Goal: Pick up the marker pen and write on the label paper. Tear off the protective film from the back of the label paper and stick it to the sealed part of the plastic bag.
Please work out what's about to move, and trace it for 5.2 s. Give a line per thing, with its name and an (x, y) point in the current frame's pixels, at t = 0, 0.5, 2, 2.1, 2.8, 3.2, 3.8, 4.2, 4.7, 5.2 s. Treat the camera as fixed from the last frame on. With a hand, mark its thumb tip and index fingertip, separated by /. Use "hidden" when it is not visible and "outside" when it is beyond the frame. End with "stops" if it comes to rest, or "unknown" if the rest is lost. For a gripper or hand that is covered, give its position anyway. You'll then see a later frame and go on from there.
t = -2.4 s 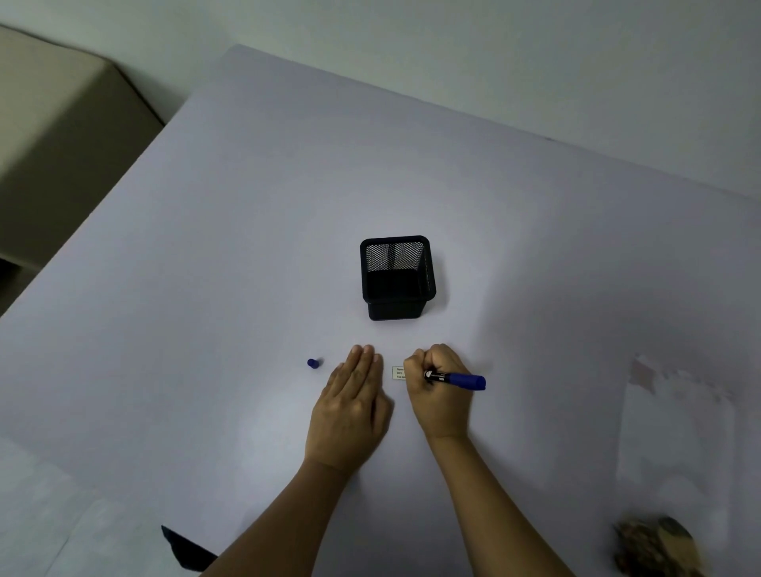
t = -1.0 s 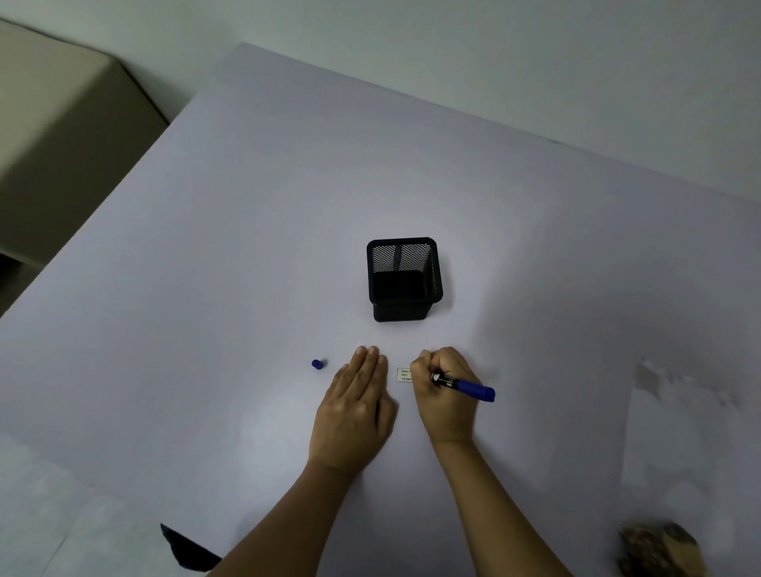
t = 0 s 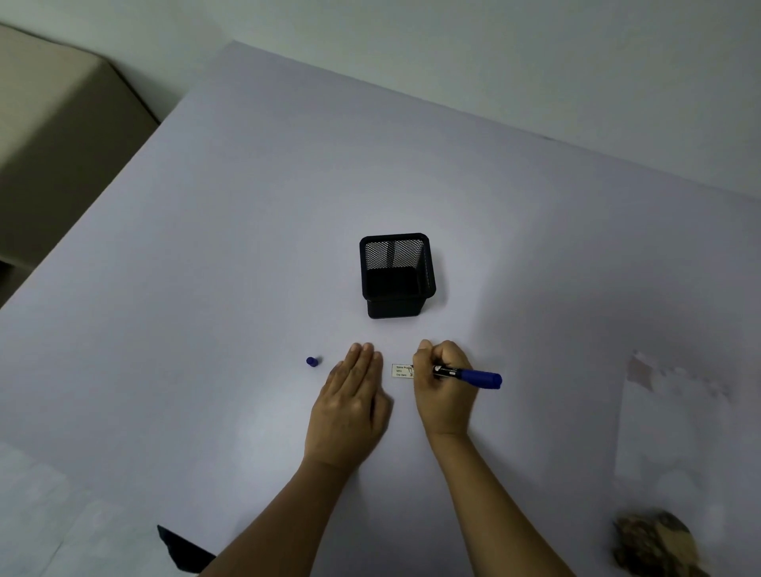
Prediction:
blue marker pen: (459, 375) (532, 373) (480, 346) (472, 348) (432, 262) (450, 223) (407, 259) stops
small blue pen cap: (312, 360) (312, 360) (402, 354) (398, 355) (374, 297) (393, 260) hidden hidden hidden hidden
left hand: (383, 388)/(375, 355) (341, 375)/(334, 341) (385, 348)/(400, 346) (381, 348)/(396, 348) (347, 275)/(347, 262) (363, 279)/(361, 265) (340, 293)/(343, 278) (399, 383)/(394, 363) (393, 380)/(394, 382) (378, 362)/(379, 339)
right hand: (427, 339)/(428, 364) (524, 334)/(492, 362) (466, 321)/(465, 347) (451, 322)/(452, 346) (456, 218)/(464, 229) (471, 180)/(478, 189) (446, 243)/(461, 216) (420, 382)/(425, 357) (418, 378)/(417, 363) (405, 361)/(408, 355)

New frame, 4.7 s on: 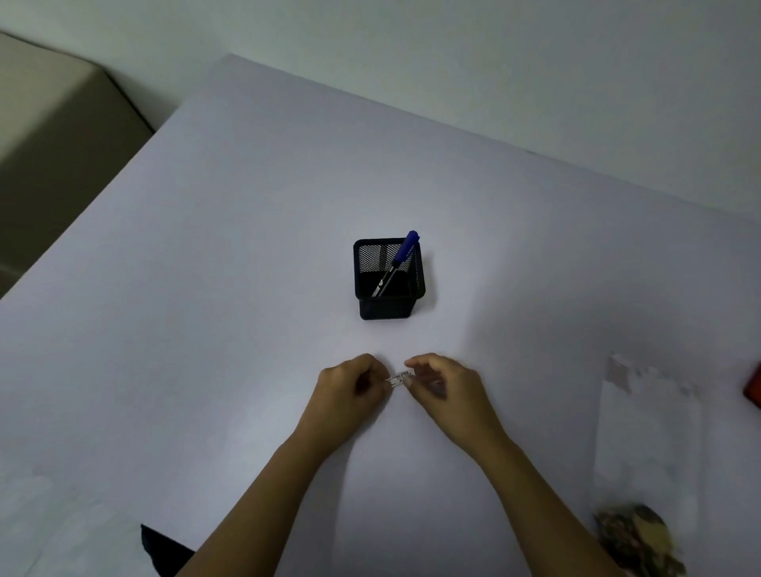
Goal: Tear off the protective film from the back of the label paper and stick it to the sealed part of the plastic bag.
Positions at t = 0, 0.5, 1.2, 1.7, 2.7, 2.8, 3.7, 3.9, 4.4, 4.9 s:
small white label: (398, 379) (386, 359) (391, 348) (392, 348) hidden hidden (462, 369) (576, 401) (671, 446) (670, 448)
white label backing film: hidden (354, 355) hidden hidden hidden hidden hidden (383, 367) stops
left hand: (383, 379)/(385, 381) (369, 360)/(371, 338) (369, 356)/(366, 331) (370, 349)/(372, 340) (383, 353)/(383, 348) (371, 352)/(374, 352) (449, 376)/(451, 372) (555, 402)/(561, 401) (649, 431)/(648, 431) (649, 432)/(650, 433)
right hand: (407, 376)/(406, 362) (395, 359)/(398, 353) (396, 346)/(403, 335) (396, 345)/(400, 334) (394, 353)/(396, 350) (396, 351)/(398, 349) (544, 394)/(550, 382) (659, 437)/(672, 414) (673, 473)/(688, 433) (688, 483)/(690, 440)

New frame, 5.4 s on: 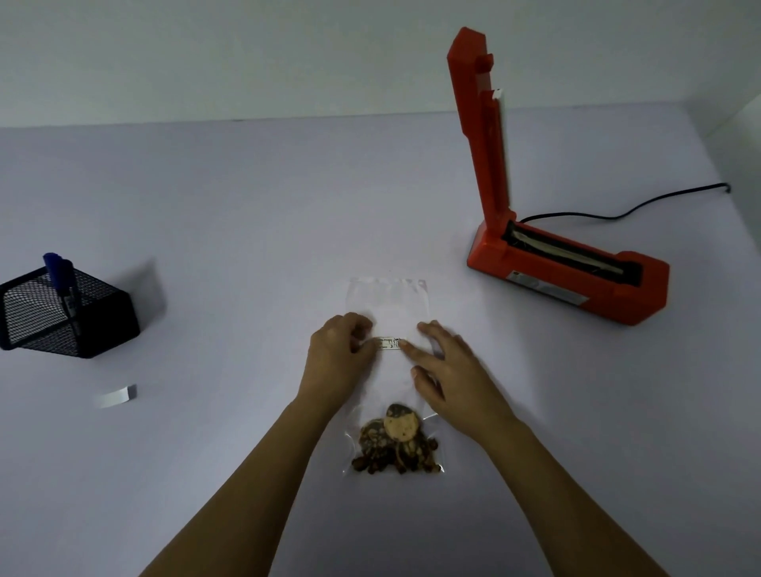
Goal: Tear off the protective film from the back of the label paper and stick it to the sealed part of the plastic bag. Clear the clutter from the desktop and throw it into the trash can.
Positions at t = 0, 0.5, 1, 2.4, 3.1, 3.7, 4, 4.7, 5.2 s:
blue marker pen: (62, 287) (62, 287) (62, 287) (62, 287) (62, 287) (62, 287) (62, 287) (62, 287) (156, 174)
small white label: (390, 344) (391, 343) (390, 343) (389, 341) (344, 285) (300, 167) (307, 158) stops
clear plastic bag of dried herbs: (392, 381) (392, 381) (392, 381) (392, 381) (354, 320) (306, 197) (311, 188) stops
black mesh pen holder: (68, 312) (68, 312) (68, 312) (68, 312) (68, 312) (68, 312) (68, 312) (68, 312) (158, 196)
left hand: (374, 337)/(372, 328) (384, 371)/(373, 340) (384, 368)/(374, 335) (352, 362)/(331, 324) (313, 362)/(290, 328) (272, 215)/(264, 206) (278, 208)/(270, 208) (74, 290)/outside (161, 185)/(105, 169)
right hand: (417, 367)/(406, 341) (417, 364)/(406, 331) (418, 365)/(409, 329) (425, 359)/(434, 315) (354, 383)/(387, 324) (305, 228)/(335, 194) (313, 221)/(342, 189) (226, 319)/(253, 285) (246, 297)/(278, 257)

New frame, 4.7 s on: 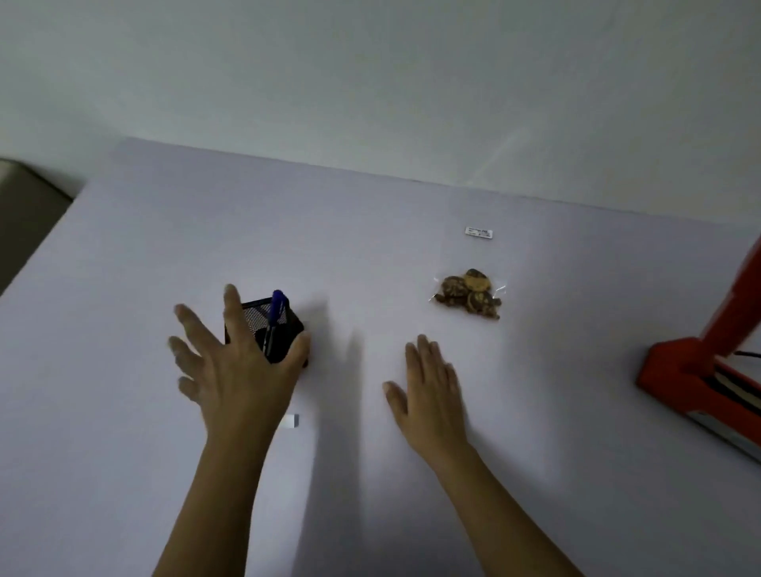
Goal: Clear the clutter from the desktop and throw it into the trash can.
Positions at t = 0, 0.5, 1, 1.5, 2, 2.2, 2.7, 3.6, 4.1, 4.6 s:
blue marker pen: (272, 321) (367, 234) (434, 162) stops
white label backing film: (289, 421) (289, 421) (289, 421) (289, 421) (271, 430) (264, 434) (243, 444) outside hidden hidden
black mesh pen holder: (269, 331) (360, 252) (421, 181) stops
left hand: (302, 335)/(229, 291) (387, 256)/(332, 225) (453, 179)/(402, 147) (426, 208)/(389, 174) (288, 416)/(273, 394) (302, 427)/(285, 404) (223, 445)/(226, 424) outside outside outside
right hand: (392, 378)/(412, 346) (411, 360)/(440, 325) (412, 364)/(442, 327) (414, 362)/(443, 327) (337, 453)/(364, 406) (332, 457)/(359, 404) (327, 460)/(355, 405) outside (203, 575)/(215, 537) (237, 560)/(242, 551)

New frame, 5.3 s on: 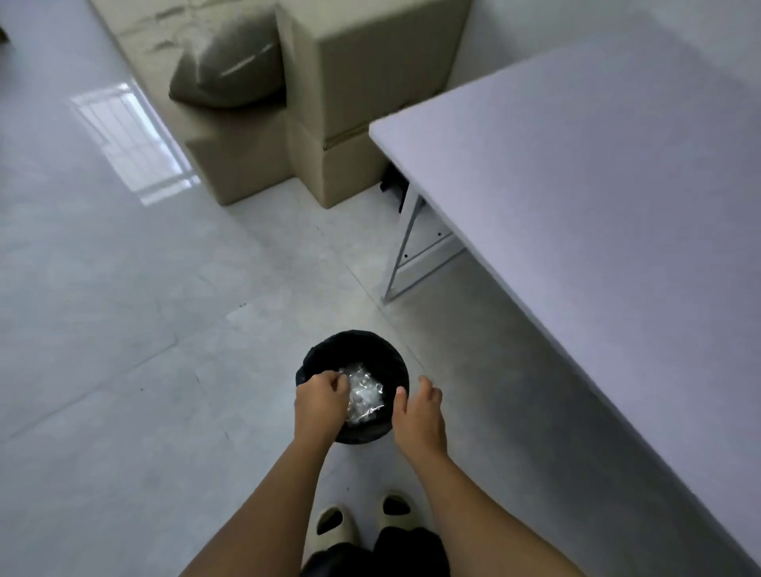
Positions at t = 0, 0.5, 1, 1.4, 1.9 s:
left hand: (339, 376)/(349, 384) outside outside outside outside
right hand: (402, 385)/(420, 375) outside outside outside outside

